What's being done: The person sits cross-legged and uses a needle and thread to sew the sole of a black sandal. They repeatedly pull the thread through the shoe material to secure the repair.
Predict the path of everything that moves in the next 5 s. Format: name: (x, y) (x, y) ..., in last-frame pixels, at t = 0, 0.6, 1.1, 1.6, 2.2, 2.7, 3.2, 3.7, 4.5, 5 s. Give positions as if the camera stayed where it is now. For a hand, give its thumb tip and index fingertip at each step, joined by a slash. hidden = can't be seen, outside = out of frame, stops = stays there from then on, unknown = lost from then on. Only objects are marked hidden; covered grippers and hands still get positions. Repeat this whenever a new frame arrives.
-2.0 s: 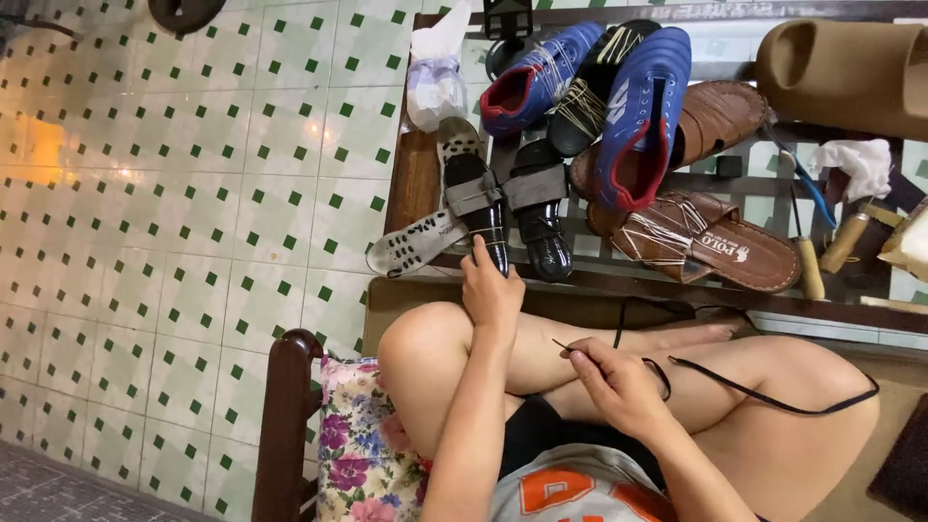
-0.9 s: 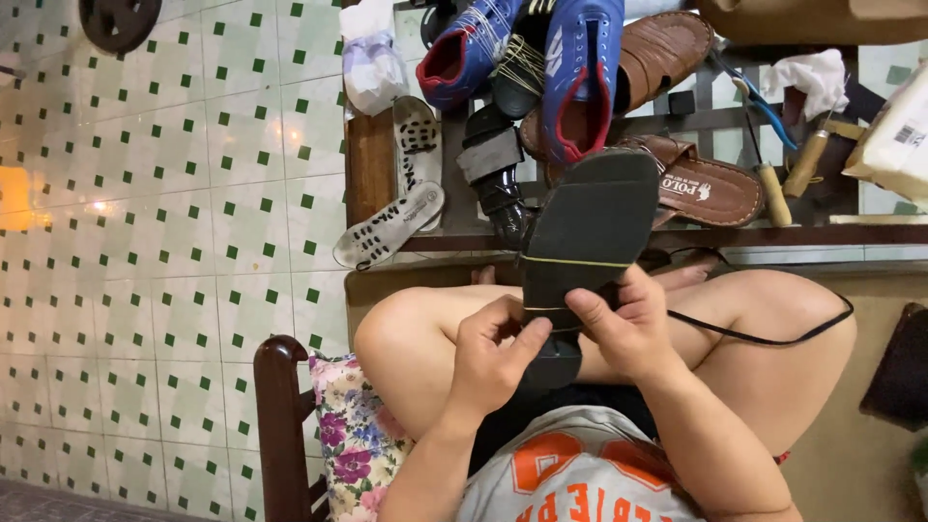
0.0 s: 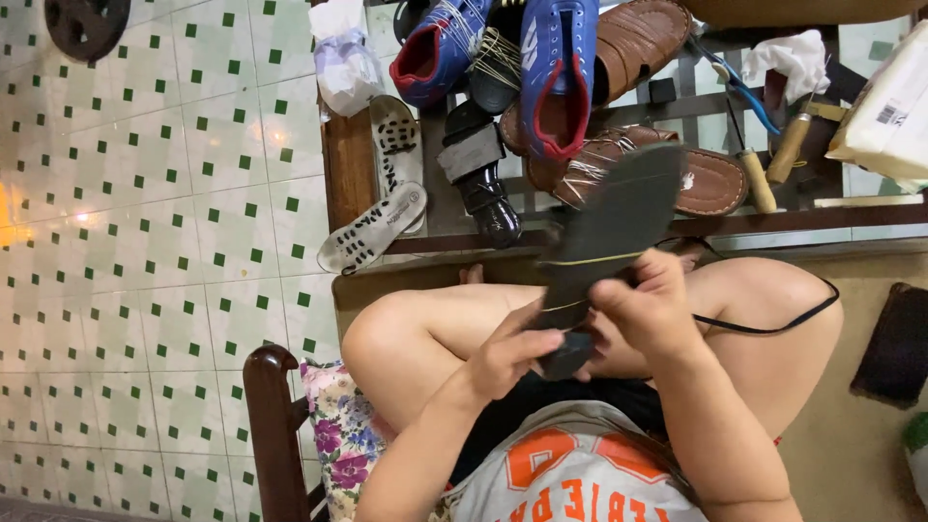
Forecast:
black sandal with grey strap: (602, 255) (488, 188) (524, 108) (519, 75) (571, 68) (644, 140) (651, 140) stops
black lace-like thread: (776, 331) (784, 325) (685, 285) (783, 192) (782, 196) (829, 293) (840, 299) (844, 302) (854, 288) (859, 285)
left hand: (565, 341)/(592, 312) (512, 255)/(506, 234) (548, 179)/(540, 168) (551, 112)/(512, 103) (592, 134)/(572, 96) (636, 188)/(633, 164) (655, 190)/(651, 200) (650, 199)/(643, 202) (645, 199)/(633, 200) (648, 198)/(633, 198)
right hand: (586, 283)/(592, 271) (591, 209)/(575, 204) (645, 136)/(636, 144) (588, 102)/(588, 112) (654, 128)/(655, 132) (704, 202)/(693, 208) (676, 219)/(668, 226) (657, 212)/(662, 217) (681, 202)/(684, 198) (695, 176)/(676, 195)

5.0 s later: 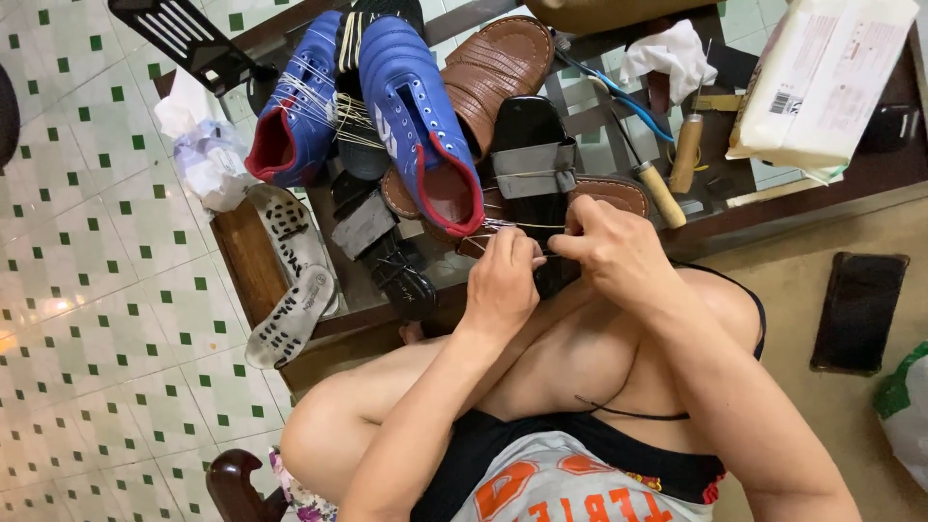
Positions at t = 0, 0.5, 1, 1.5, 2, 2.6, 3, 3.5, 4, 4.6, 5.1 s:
black sandal with grey strap: (532, 194) (529, 196) (517, 215) (422, 311) (254, 312) (234, 340) (247, 339) (251, 340) (260, 339) (271, 309) (286, 282)
black lace-like thread: (761, 336) (756, 365) (748, 392) outside outside outside outside outside outside outside outside
left hand: (545, 253)/(529, 256) (548, 257)/(524, 240) (542, 273)/(526, 264) (481, 387)/(465, 355) (355, 383)/(330, 335) (322, 445)/(306, 381) (359, 437)/(311, 385) (364, 446)/(320, 389) (371, 443)/(332, 394) (373, 391)/(343, 363) (365, 365)/(327, 295)
right hand: (582, 230)/(568, 252) (604, 242)/(592, 241) (559, 278)/(562, 278) (507, 397)/(505, 398) (392, 379)/(402, 391) (347, 433)/(374, 430) (365, 433)/(384, 424) (422, 374)/(426, 385) (405, 376)/(407, 378) (405, 368)/(407, 376) (394, 380)/(410, 384)

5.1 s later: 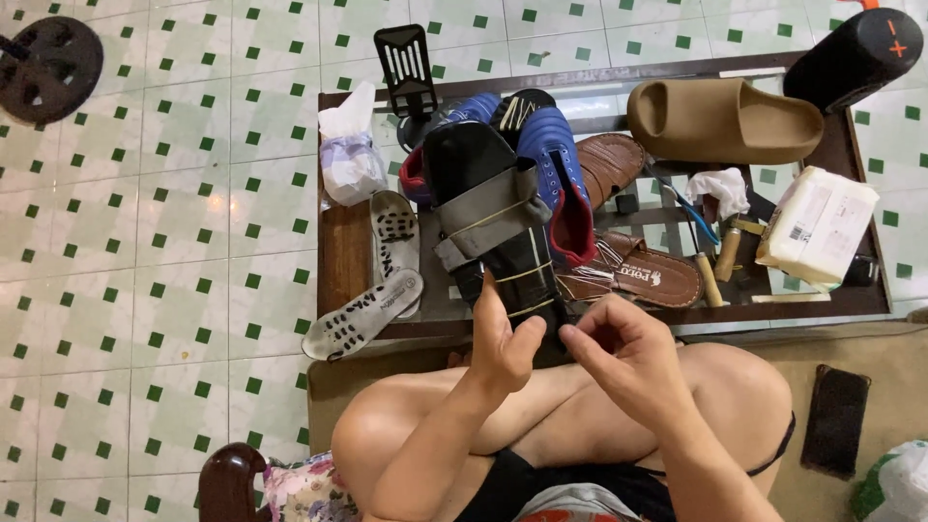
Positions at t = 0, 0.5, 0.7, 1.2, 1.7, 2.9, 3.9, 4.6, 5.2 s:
black sandal with grey strap: (497, 235) (530, 202) (531, 184) (547, 173) (555, 176) (573, 187) (570, 196) (554, 208) (585, 281)
black lace-like thread: (777, 452) (587, 286) (590, 253) (584, 237) (573, 240) (574, 257) (584, 250) (569, 261) (605, 334)
left hand: (538, 315)/(527, 252) (561, 297)/(551, 223) (558, 278)/(552, 215) (560, 240)/(523, 202) (526, 234)/(566, 229) (569, 251)/(565, 247) (573, 230)/(579, 230) (568, 265)/(570, 255) (602, 348)/(593, 322)
right hand: (564, 330)/(575, 337) (586, 263)/(559, 250) (586, 254)/(558, 226) (589, 240)/(560, 236) (580, 247)/(566, 242) (582, 266)/(575, 262) (592, 266)/(585, 265) (585, 264)/(605, 273) (621, 351)/(631, 358)

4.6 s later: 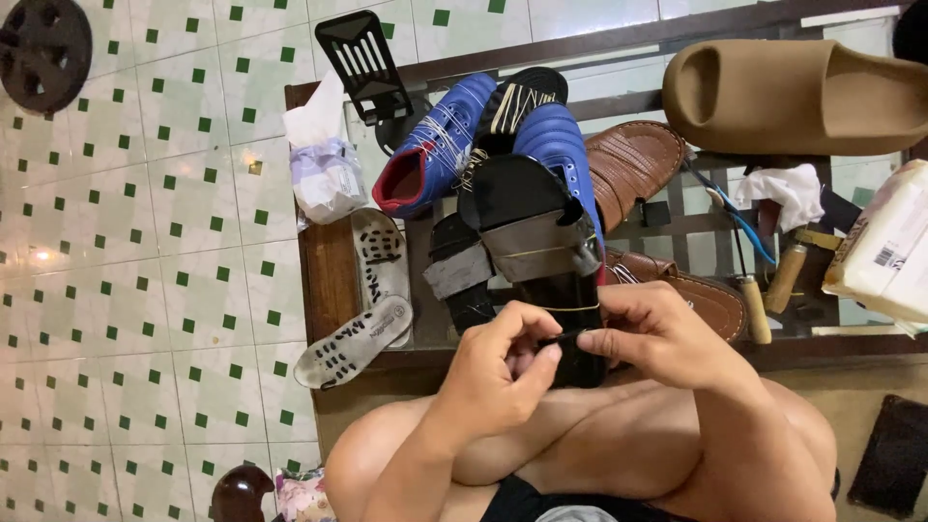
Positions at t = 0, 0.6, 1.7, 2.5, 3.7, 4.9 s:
black sandal with grey strap: (541, 267) (571, 383) (603, 453) (609, 446) (642, 427) (706, 422)
black lace-like thread: (557, 339) (584, 483) outside outside outside (341, 461)
left hand: (553, 353)/(556, 337) outside/(557, 505) outside outside/(424, 513) (199, 506)/(337, 461) outside
right hand: (579, 341)/(605, 350) (613, 478)/(627, 483) outside outside (672, 508)/(653, 496) (727, 512)/(707, 497)

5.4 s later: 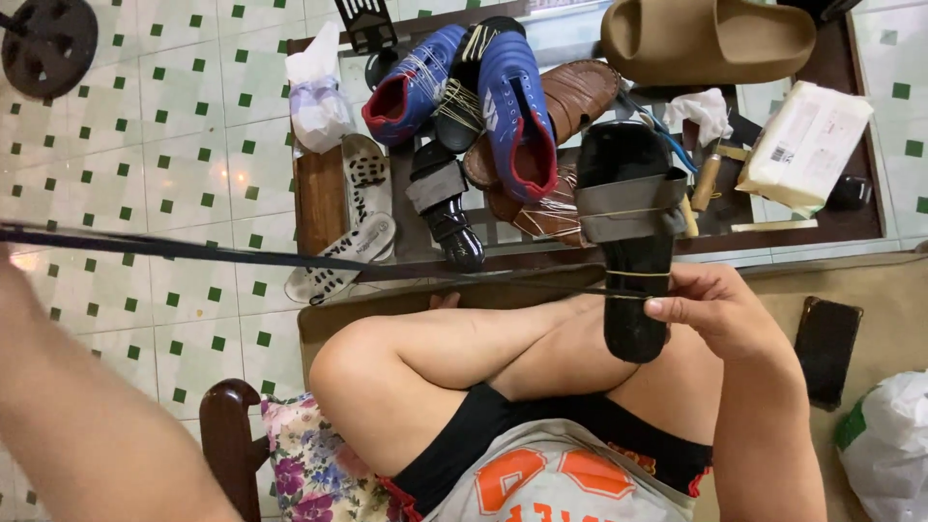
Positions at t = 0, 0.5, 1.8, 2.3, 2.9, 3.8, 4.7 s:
black sandal with grey strap: (632, 239) (643, 240) (504, 262) (466, 275) (454, 277) (466, 277) (475, 268)
black lace-like thread: hidden hidden (448, 287) (533, 308) (526, 311) (524, 322) hidden
right hand: (650, 307)/(642, 307) (652, 309)/(639, 301) (545, 332)/(534, 325) (544, 312)/(555, 325) (543, 331)/(548, 314) (527, 349)/(521, 297) (533, 348)/(528, 323)

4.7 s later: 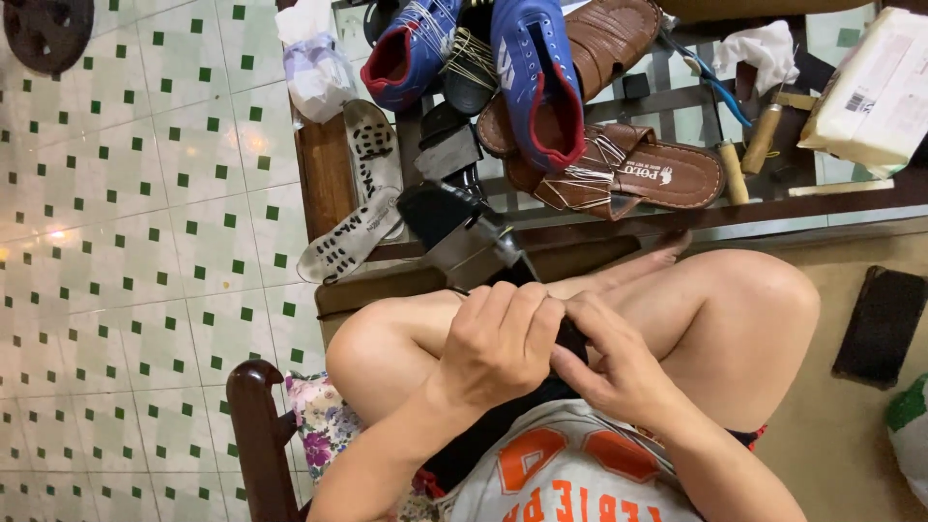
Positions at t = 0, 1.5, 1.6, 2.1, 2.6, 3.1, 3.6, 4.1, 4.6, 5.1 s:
black sandal with grey strap: (486, 264) (501, 259) (497, 258) (488, 266) (481, 267) (469, 273) (461, 297) (446, 297) (472, 288) (513, 252)
black lace-like thread: hidden (488, 297) (488, 296) (494, 309) (521, 315) (546, 321) (535, 324) (534, 326) (546, 330) (491, 319)
left hand: (537, 310)/(545, 311) (542, 321)/(546, 321) (540, 319)/(544, 319) (538, 325)/(541, 321) (547, 306)/(554, 308) (526, 325)/(515, 284) (530, 328)/(545, 306) (515, 330)/(530, 307) (530, 325)/(539, 294) (513, 320)/(507, 338)
right hand: (554, 348)/(548, 320) (566, 339)/(548, 308) (570, 341)/(550, 304) (571, 345)/(543, 309) (553, 339)/(536, 322) (551, 344)/(548, 304) (551, 316)/(558, 315) (545, 333)/(555, 336) (547, 353)/(529, 309) (560, 320)/(534, 307)

